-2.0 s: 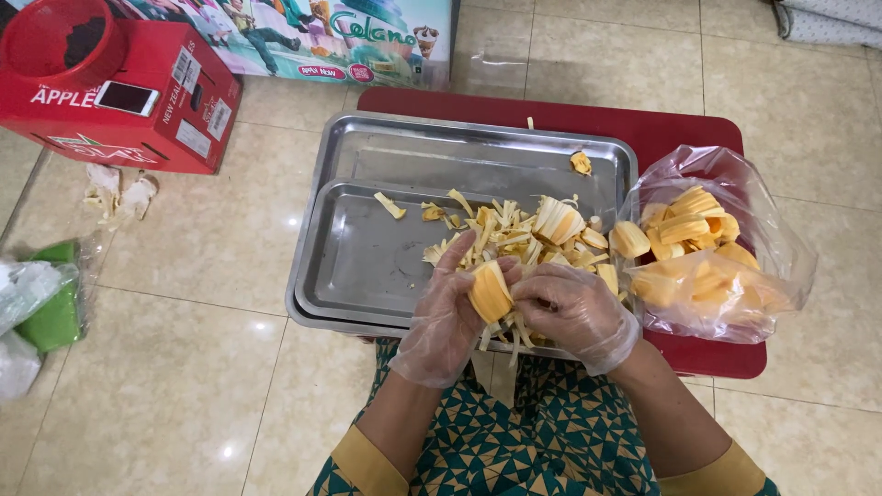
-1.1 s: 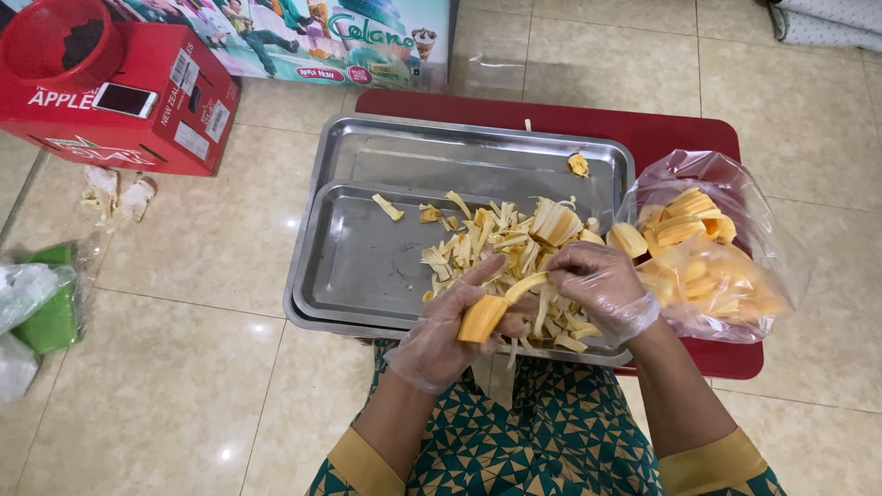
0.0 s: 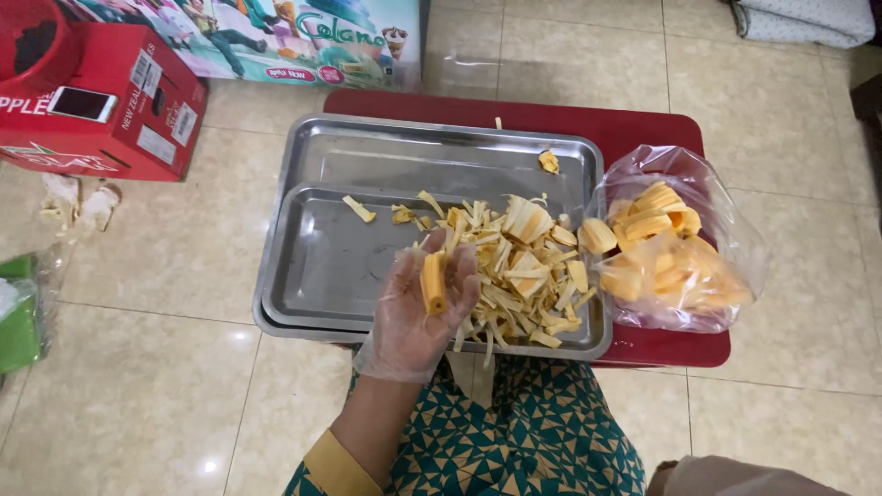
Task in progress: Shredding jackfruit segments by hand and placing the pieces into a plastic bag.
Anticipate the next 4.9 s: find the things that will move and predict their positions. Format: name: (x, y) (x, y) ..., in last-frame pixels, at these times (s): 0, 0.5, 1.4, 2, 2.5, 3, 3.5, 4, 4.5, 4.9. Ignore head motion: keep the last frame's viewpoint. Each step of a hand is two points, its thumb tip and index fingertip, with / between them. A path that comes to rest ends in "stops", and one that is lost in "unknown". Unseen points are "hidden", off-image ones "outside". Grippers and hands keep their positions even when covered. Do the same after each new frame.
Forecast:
yellow jackfruit pod: (434, 282) (475, 277) (494, 279) (721, 212) (679, 247) (712, 261) (669, 259) hidden hidden hidden
left hand: (412, 257)/(439, 232) (416, 262)/(458, 232) (485, 281)/(484, 259) (495, 293)/(472, 253) (502, 297)/(491, 265) (664, 300)/(650, 246) (656, 319)/(662, 309) (604, 310)/(615, 290) (413, 291)/(410, 271) (406, 309)/(403, 292)
right hand: (720, 406)/(706, 383) (459, 301)/(471, 245) (494, 299)/(500, 258) (725, 227)/(737, 198) (683, 248)/(695, 235) (732, 264)/(740, 247) (674, 253)/(678, 225) (720, 215)/(725, 192) (524, 275)/(520, 242) (479, 251)/(457, 209)

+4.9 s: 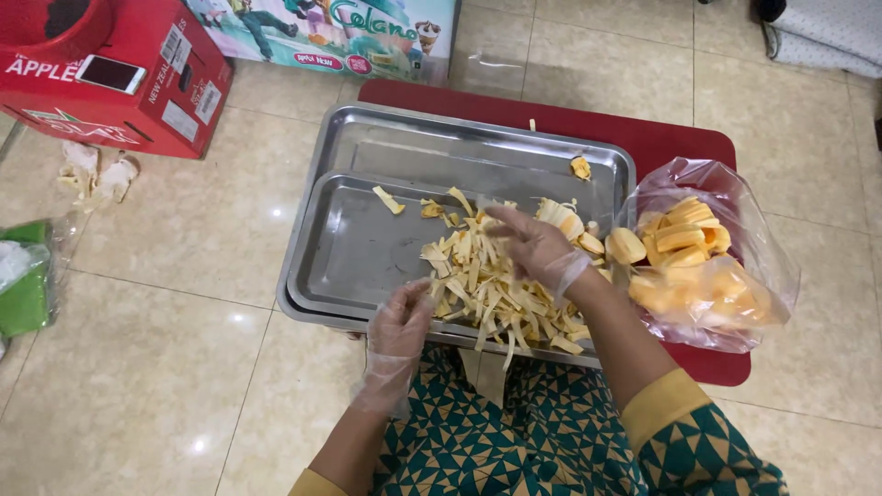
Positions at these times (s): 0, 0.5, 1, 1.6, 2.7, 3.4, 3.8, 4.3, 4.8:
yellow jackfruit pod: (558, 279) (558, 279) (558, 279) hidden (490, 267) (496, 282) (487, 275) (485, 278) (493, 288)
left hand: (428, 302)/(426, 285) (412, 302)/(409, 285) (507, 369)/(529, 344) (482, 298)/(483, 291) (477, 283)/(472, 250) (509, 306)/(493, 261) (475, 286)/(475, 257) (462, 272)/(468, 254) (482, 287)/(480, 264)
right hand: (508, 249)/(489, 206) (505, 260)/(489, 229) (572, 236)/(563, 209) (550, 299)/(563, 236) (534, 264)/(544, 233) (509, 276)/(512, 271) (531, 263)/(538, 255) (515, 276)/(510, 264) (517, 291)/(509, 276)

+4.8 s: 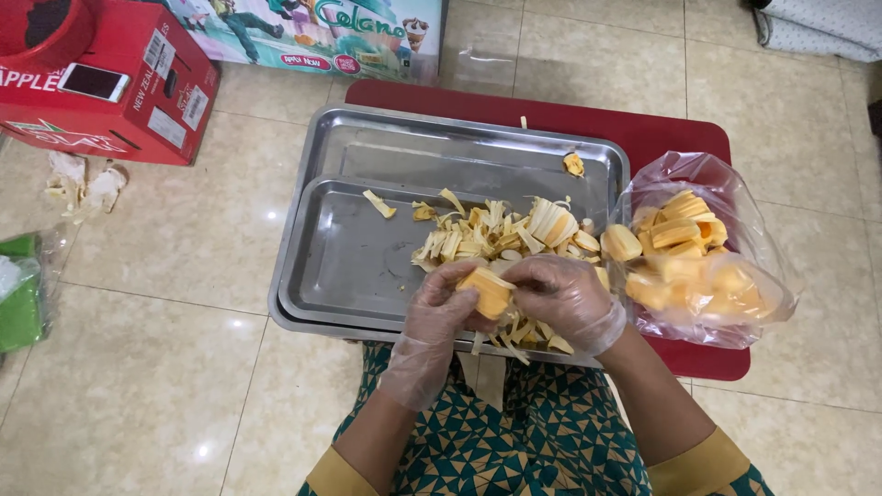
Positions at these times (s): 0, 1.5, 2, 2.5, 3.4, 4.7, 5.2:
left hand: (475, 292)/(472, 268) (470, 300)/(466, 274) (481, 307)/(460, 253) (482, 308)/(469, 257) (480, 298)/(490, 282) (482, 299)/(478, 282) (485, 296)/(482, 280)
right hand: (511, 294)/(502, 279) (542, 270)/(540, 271) (518, 294)/(519, 253) (514, 297)/(512, 288) (520, 296)/(515, 279) (505, 321)/(513, 314) (518, 305)/(521, 305)

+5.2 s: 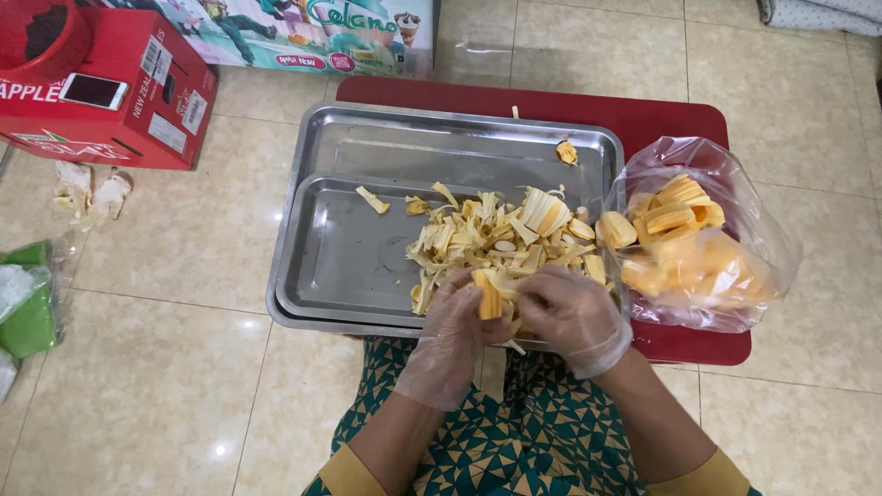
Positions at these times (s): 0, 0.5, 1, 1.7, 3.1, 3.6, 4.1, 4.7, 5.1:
yellow jackfruit pod: (488, 293) (478, 300) (479, 266) (744, 173) hidden hidden hidden hidden hidden
clear plastic bag of jackfruit: (701, 240) (701, 240) (701, 240) (701, 240) (723, 233) (711, 236) stops
small yellow jackfruit piece: hidden hidden hidden hidden hidden hidden (626, 172) (667, 141) (696, 119)
left hand: (479, 288)/(476, 272) (466, 283)/(497, 289) (471, 250)/(491, 241) (598, 231)/(584, 214) (729, 243)/(735, 247) (692, 246)/(697, 196) (556, 225)/(534, 176) (466, 253)/(446, 211) (461, 249)/(445, 210)
right hand: (512, 295)/(515, 295) (543, 267)/(550, 269) (570, 254)/(567, 225) (714, 203)/(750, 161) (776, 281)/(739, 251) (784, 275)/(781, 264) (821, 213)/(849, 176) (583, 180)/(587, 169) (584, 182)/(583, 163)

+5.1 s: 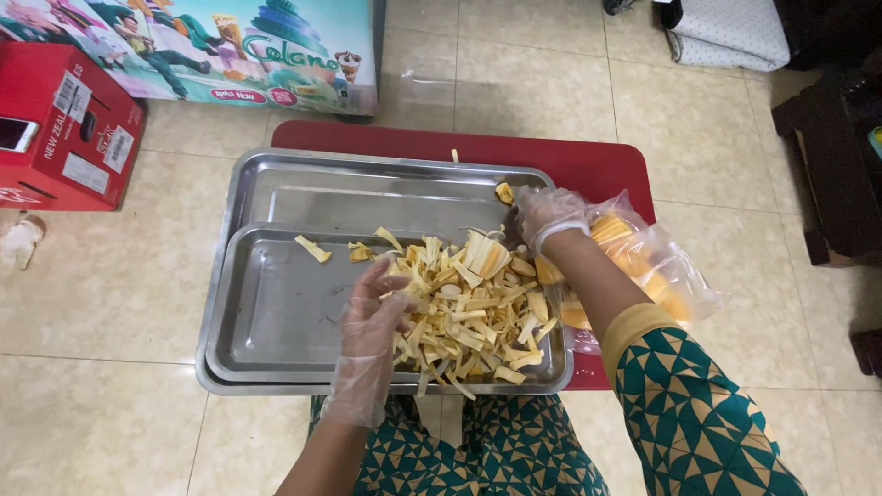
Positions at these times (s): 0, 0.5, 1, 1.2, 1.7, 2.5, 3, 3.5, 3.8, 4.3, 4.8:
jackfruit pod with pale fibers: (482, 256) (482, 256) (482, 256) (482, 256) (482, 256) (451, 247) (408, 251) (411, 261) (409, 264) (420, 267) (389, 276)
jackfruit pod with pale fibers: hidden hidden hidden hidden hidden hidden hidden (419, 251) (422, 255) (439, 253) (466, 244)
clear plastic bag of jackfruit: (641, 269) (641, 269) (634, 280) (624, 277) (613, 278) stops
small yellow jackfruit piece: (615, 171) (645, 145) (590, 235) hidden hidden hidden hidden hidden hidden hidden hidden
left hand: (407, 298)/(389, 258) (610, 269)/(591, 229) (637, 321)/(639, 300) (620, 321)/(627, 297) (575, 357)/(584, 329) (444, 309)/(417, 253) (417, 276)/(384, 226) (434, 298)/(372, 220) (436, 298)/(390, 231) (414, 306)/(392, 238) (351, 283)/(387, 256)
right hand: (526, 219)/(524, 200) (634, 158)/(644, 127) (593, 257)/(570, 227) (592, 249)/(559, 229) (542, 234)/(520, 203) (446, 273)/(444, 223) (424, 264)/(427, 243) (418, 266)/(422, 227) (413, 279)/(418, 233) (448, 258)/(432, 232) (483, 238)/(447, 240)

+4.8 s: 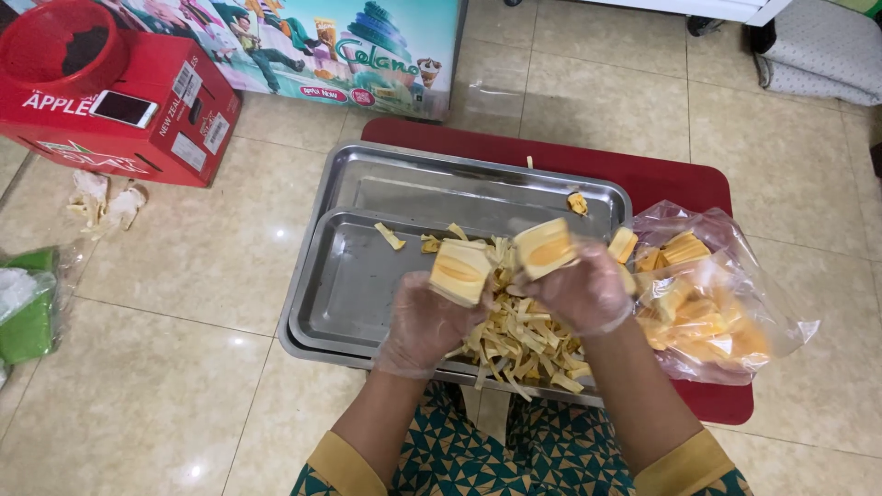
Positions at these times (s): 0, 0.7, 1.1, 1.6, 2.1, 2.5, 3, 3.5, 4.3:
jackfruit pod with pale fibers: (460, 271) (488, 276) (494, 284) (491, 280) (509, 267) (511, 271) (503, 285) (490, 267) (482, 274)
jackfruit pod with pale fibers: (546, 248) hidden hidden hidden hidden hidden hidden hidden (600, 318)
left hand: (433, 272)/(468, 251) (497, 311)/(488, 250) (506, 327)/(491, 260) (497, 321)/(462, 233) (492, 303)/(518, 265) (501, 302)/(523, 264) (513, 311)/(504, 263) (509, 298)/(479, 246) (507, 292)/(477, 250)
right hand: (565, 244)/(526, 241) (505, 282)/(504, 255) (517, 282)/(510, 267) (533, 272)/(529, 251) (506, 285)/(502, 263) (521, 293)/(509, 257) (513, 304)/(508, 268) (522, 288)/(526, 252) (498, 277)/(503, 270)

